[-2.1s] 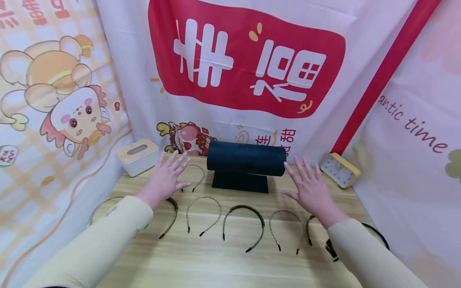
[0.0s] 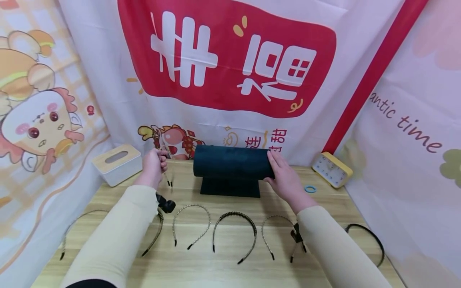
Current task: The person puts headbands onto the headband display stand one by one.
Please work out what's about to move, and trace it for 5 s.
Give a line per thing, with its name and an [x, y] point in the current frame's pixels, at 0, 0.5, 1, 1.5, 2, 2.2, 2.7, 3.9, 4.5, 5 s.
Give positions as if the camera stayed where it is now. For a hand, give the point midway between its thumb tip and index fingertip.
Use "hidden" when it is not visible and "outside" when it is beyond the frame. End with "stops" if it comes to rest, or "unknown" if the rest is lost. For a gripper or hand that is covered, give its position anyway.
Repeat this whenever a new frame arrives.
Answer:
thin pale beaded headband: [166, 150] [178, 148] [181, 152] [186, 152] [190, 151] [195, 151] [204, 153] [212, 158] [227, 160] [235, 161]
left hand: [162, 152] [175, 150] [177, 148] [183, 146] [188, 142] [193, 141] [204, 145] [211, 166] [225, 166] [233, 168]

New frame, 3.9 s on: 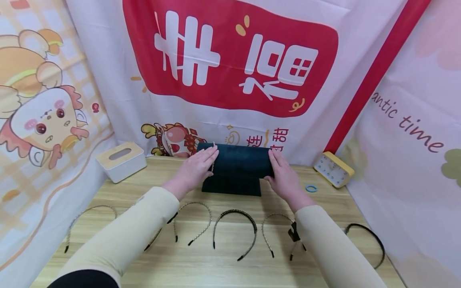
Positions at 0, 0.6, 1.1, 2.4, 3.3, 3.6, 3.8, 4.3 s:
thin pale beaded headband: [214, 156] [229, 158] [237, 159] stops
thin silver twisted headband: [98, 206] [98, 206] [98, 206] [93, 206] [82, 184] [90, 162] [120, 154] [166, 152]
left hand: [212, 164] [227, 164] [234, 166] [90, 204] [73, 187] [91, 163] [117, 158] [160, 158]

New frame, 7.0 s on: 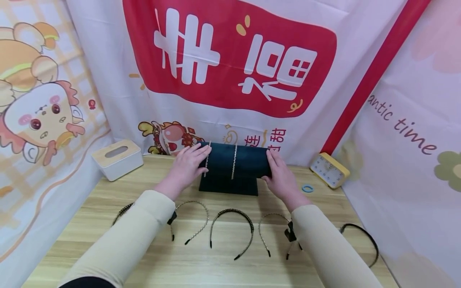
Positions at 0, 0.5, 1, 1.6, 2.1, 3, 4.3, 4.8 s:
thin silver twisted headband: [207, 158] [217, 158] [228, 159] stops
brown toothed headband: [126, 208] [126, 208] [126, 208] [126, 208] [126, 208] [131, 195] [185, 148] [204, 151]
left hand: [207, 159] [217, 161] [227, 161] [208, 159] [146, 193] [125, 193] [182, 143] [202, 146]

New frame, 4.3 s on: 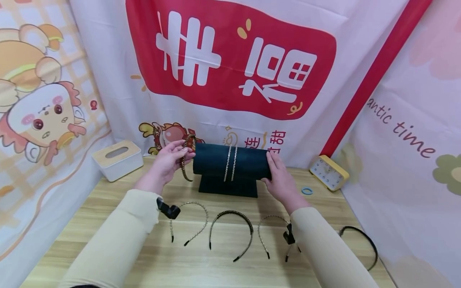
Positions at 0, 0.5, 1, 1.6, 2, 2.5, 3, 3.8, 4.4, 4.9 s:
brown toothed headband: [187, 149] [204, 152] [208, 151] [210, 156] [210, 159] [220, 161] stops
left hand: [183, 144] [203, 147] [206, 150] [209, 158] [208, 162] [218, 162] [213, 161] [176, 207] stops

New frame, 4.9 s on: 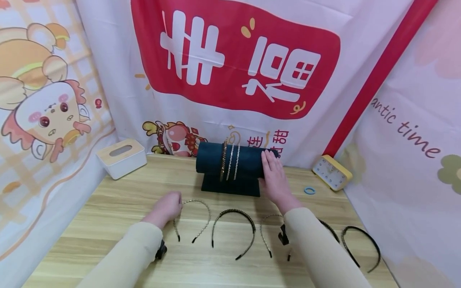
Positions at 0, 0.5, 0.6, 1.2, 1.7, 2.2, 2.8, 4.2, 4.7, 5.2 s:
thin gold twisted headband: [194, 201] [185, 195] [183, 191] [176, 179] [171, 169] [177, 156] [195, 150] [214, 150] [215, 159] [217, 160]
left hand: [178, 205] [175, 195] [174, 192] [174, 183] [171, 168] [176, 152] [193, 142] [208, 148] [211, 158] [216, 159]

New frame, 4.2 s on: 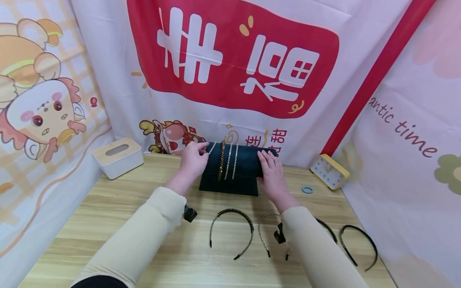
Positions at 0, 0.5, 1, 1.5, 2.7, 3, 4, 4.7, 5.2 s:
thin gold twisted headband: [212, 150] [213, 159] stops
dark toothed headband: [232, 210] [232, 210] [232, 210] [232, 210] [212, 198] [188, 199] [175, 193] [190, 148] [199, 152]
left hand: [206, 148] [209, 158] [214, 159] [208, 174] [205, 200] [192, 191] [175, 187] [185, 151] [196, 151]

